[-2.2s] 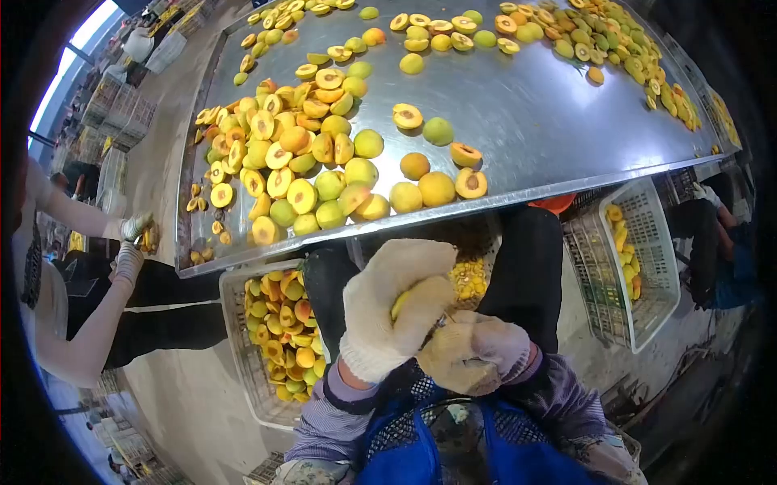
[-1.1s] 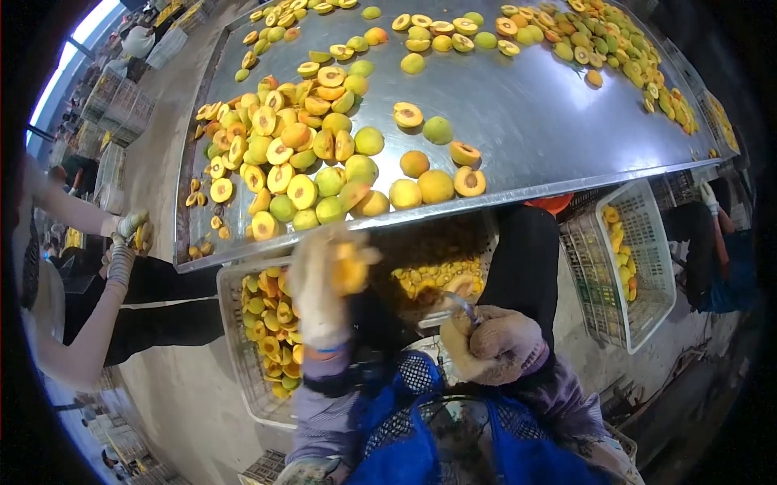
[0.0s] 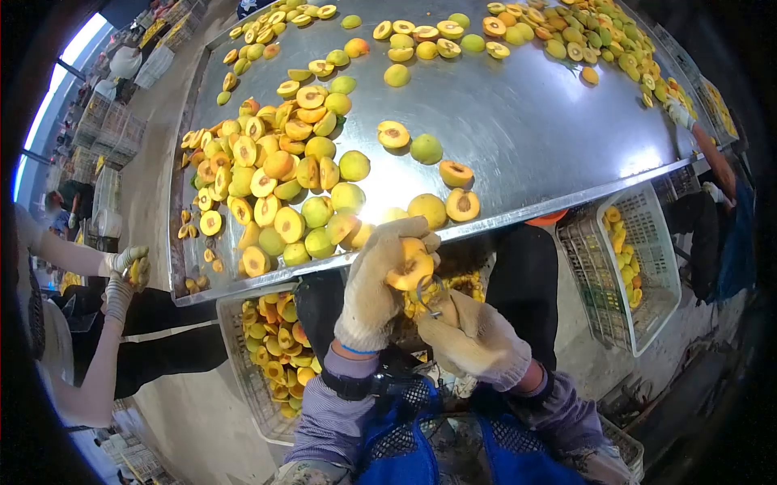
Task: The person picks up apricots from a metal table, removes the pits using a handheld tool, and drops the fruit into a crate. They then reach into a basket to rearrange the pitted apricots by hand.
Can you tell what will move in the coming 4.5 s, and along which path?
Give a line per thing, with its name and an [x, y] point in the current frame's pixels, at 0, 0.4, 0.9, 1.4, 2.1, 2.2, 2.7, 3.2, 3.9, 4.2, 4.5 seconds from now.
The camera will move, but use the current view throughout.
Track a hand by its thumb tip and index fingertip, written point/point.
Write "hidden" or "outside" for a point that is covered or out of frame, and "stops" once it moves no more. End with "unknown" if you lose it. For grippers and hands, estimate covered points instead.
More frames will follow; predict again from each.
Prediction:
metal loop pitting tool: [427, 297] [423, 310] [422, 328] [427, 340] [473, 307] [462, 316] [417, 328] [427, 354] [429, 354] [444, 366] [457, 357]
orange apricot half: [410, 264] [404, 312] [410, 348] [424, 370] [431, 336] [414, 337] [413, 355] [440, 365] [440, 387] [451, 381] [464, 360]
left hand: [384, 231]/[417, 226] [375, 277]/[413, 251] [371, 313]/[407, 272] [394, 327]/[425, 281] [429, 325]/[416, 263] [430, 326]/[426, 279] [374, 313]/[397, 263] [412, 325]/[437, 288] [387, 360]/[411, 297] [432, 365]/[433, 300] [453, 351]/[463, 305]
right hand: [426, 329]/[434, 335] [418, 350]/[417, 333] [420, 365]/[412, 341] [426, 391]/[415, 371] [454, 351]/[453, 350] [447, 354]/[447, 353] [420, 359]/[406, 336] [423, 394]/[422, 389] [422, 389]/[423, 383] [451, 397]/[428, 391] [461, 386]/[433, 379]

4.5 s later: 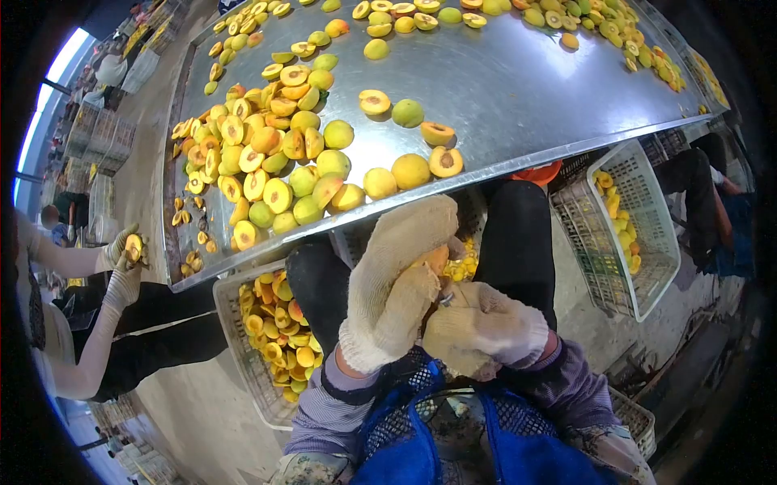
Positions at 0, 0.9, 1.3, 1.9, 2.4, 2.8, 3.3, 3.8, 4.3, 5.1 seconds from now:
metal loop pitting tool: [443, 298] [454, 305] [440, 306] [421, 303] [422, 263] [421, 243] [408, 262] [423, 296] [433, 300] hidden
orange apricot half: [433, 259] [437, 282] [439, 292] hidden hidden hidden hidden hidden hidden hidden
yellow apricot half: [380, 183] [380, 183] [380, 183] [380, 183] [380, 175] [390, 197] [388, 247] [398, 267] [403, 273] [423, 283]
left hand: [433, 279]/[440, 230] [451, 267]/[477, 256] [404, 235]/[454, 245] [309, 259]/[323, 262] [400, 182]/[383, 165] [348, 164]/[389, 159] [337, 235]/[392, 199] [399, 265]/[403, 217] [438, 271]/[453, 243] [425, 276]/[448, 246]
right hand: [450, 330]/[421, 325] [463, 316]/[432, 326] [459, 334]/[426, 346] [443, 329]/[411, 328] [421, 293]/[425, 299] [417, 274]/[424, 282] [404, 298]/[407, 281] [425, 340]/[403, 315] [439, 341]/[415, 326] [441, 351]/[431, 352]

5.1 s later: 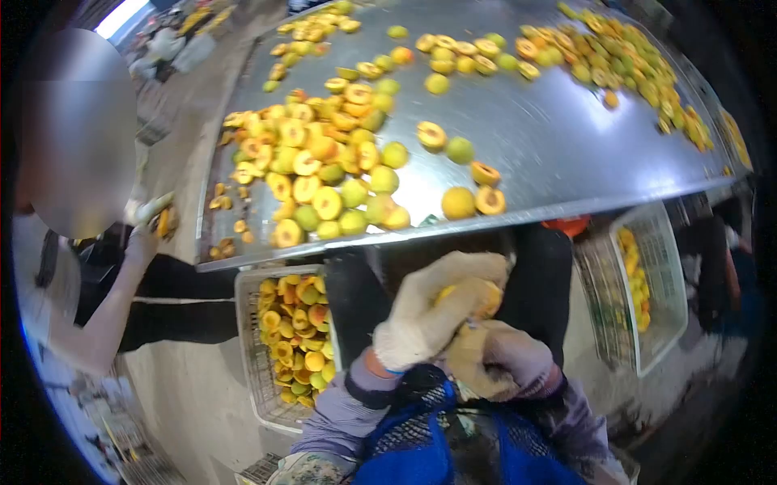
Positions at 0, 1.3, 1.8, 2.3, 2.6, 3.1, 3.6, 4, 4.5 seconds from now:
metal loop pitting tool: hidden [455, 327] [453, 329] [471, 305] [437, 307] [451, 290] [462, 276] [485, 257] [465, 248]
yellow apricot half: [469, 298] [460, 311] [458, 308] [355, 296] hidden hidden hidden hidden hidden
pitted apricot half: hidden hidden hidden hidden [312, 341] [424, 298] hidden hidden hidden
yellow apricot half: [431, 135] [431, 135] [431, 135] [431, 135] [431, 135] [431, 135] [431, 135] [433, 134] [424, 206]
left hand: [473, 292]/[493, 271] [435, 268]/[480, 278] [446, 261]/[486, 277] [341, 275]/[356, 268] [320, 345]/[316, 335] [435, 312]/[432, 276] [429, 243]/[418, 209] [439, 137]/[422, 123] [428, 197]/[438, 182]
right hand: [469, 363]/[458, 364] [465, 351]/[442, 356] [460, 355]/[439, 341] [472, 343]/[469, 353] [441, 340]/[449, 351] [436, 348]/[429, 339] [458, 303]/[464, 305] [478, 280]/[470, 280] [460, 272]/[461, 271]

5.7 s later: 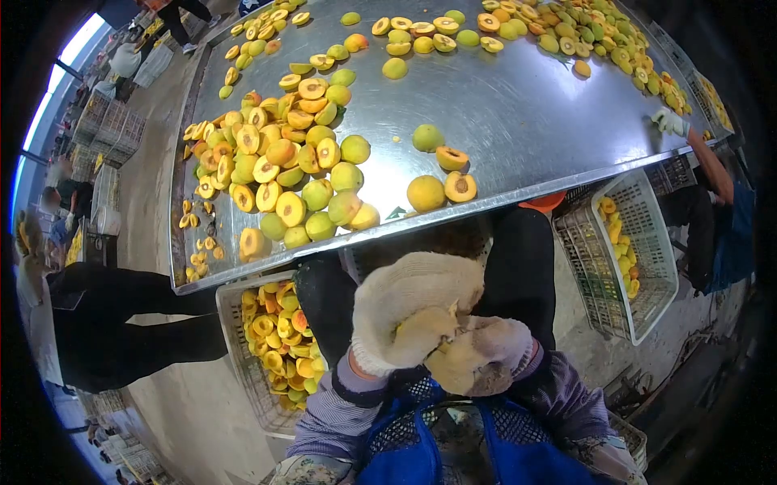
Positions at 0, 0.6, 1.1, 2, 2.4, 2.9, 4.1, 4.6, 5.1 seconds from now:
metal loop pitting tool: [452, 337] [408, 335] [416, 294] [421, 284] [412, 295] [433, 326] hidden [454, 329] [456, 304]
yellow-orange apricot half: [328, 153] [328, 153] [335, 173] [364, 252] [394, 283] [421, 300] [406, 344] [459, 319] [425, 276]
left hand: [447, 303]/[464, 284] [277, 293]/[276, 284] [342, 158]/[347, 140] [347, 248]/[364, 210] [356, 266]/[383, 228] [414, 308]/[417, 266] [451, 326]/[468, 295] [452, 313]/[464, 302] [408, 249]/[431, 238]
right hand: [461, 340]/[430, 338] [437, 355]/[416, 358] [433, 332]/[429, 340] [414, 320]/[419, 317] [410, 342]/[406, 326] [431, 350]/[414, 342] [449, 358]/[438, 360] [459, 372]/[446, 364] [459, 374]/[453, 362]

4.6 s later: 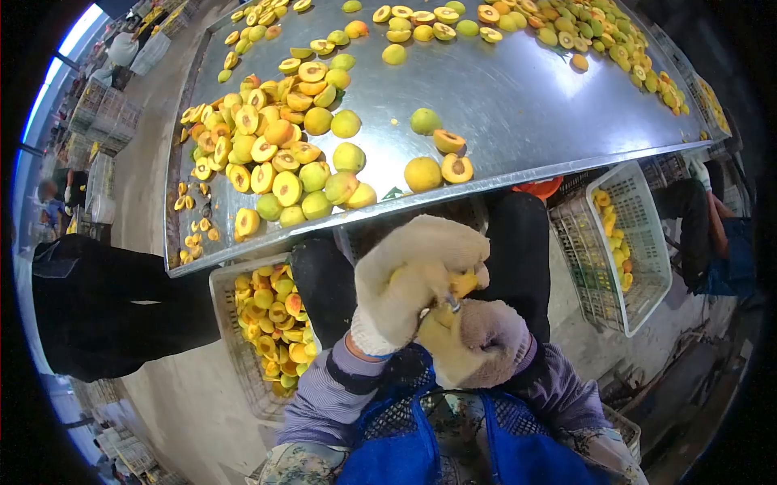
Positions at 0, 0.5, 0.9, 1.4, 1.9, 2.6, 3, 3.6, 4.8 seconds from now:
metal loop pitting tool: [452, 301] [454, 276] [426, 262] [443, 249] [423, 249] [449, 180] [444, 176] [449, 178] [447, 157]
yellow-orange apricot half: [459, 283] [423, 248] [395, 251] [324, 267] hidden hidden hidden hidden hidden
left hand: [452, 274]/[464, 266] [406, 220]/[429, 212] [358, 230]/[396, 210] [320, 262]/[319, 230] [299, 296]/[285, 280] [355, 184]/[351, 189] stops
right hand: [458, 344]/[444, 337] [457, 348]/[451, 335] [421, 296]/[419, 305] [434, 289]/[431, 293] [416, 275]/[426, 283] [433, 191]/[440, 204] [430, 193]/[434, 207] [438, 191]/[444, 201] [440, 173]/[445, 188]

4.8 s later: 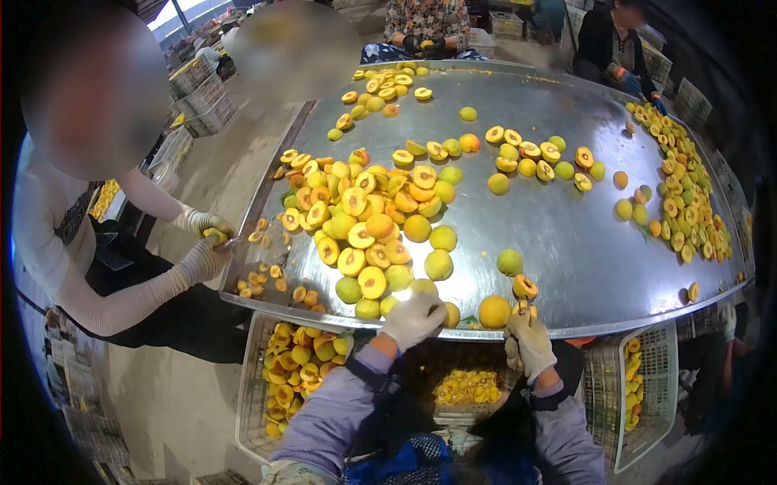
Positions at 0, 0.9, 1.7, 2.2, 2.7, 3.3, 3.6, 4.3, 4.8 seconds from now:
metal loop pitting tool: [523, 307] [521, 313] [524, 311] [499, 348] [454, 396] [462, 428] [464, 431] [479, 435] [458, 406]
yellow apricot half: hidden hidden [488, 239] [439, 345] [452, 390] [467, 407] [463, 413] [387, 375] hidden
left hand: [440, 305]/[433, 306] [462, 206]/[457, 180] [492, 253]/[493, 235] [428, 325]/[451, 315] [425, 359]/[465, 348] [462, 409]/[485, 370] [476, 405]/[491, 391] [382, 360]/[393, 355] [441, 283]/[434, 261]
right hand: [513, 319]/[512, 331] [508, 325]/[510, 334] [510, 324]/[507, 338] [488, 366]/[484, 364] [446, 428]/[460, 412] [459, 442]/[457, 453] [464, 452]/[445, 446] [486, 466]/[482, 470] [460, 436]/[444, 440]

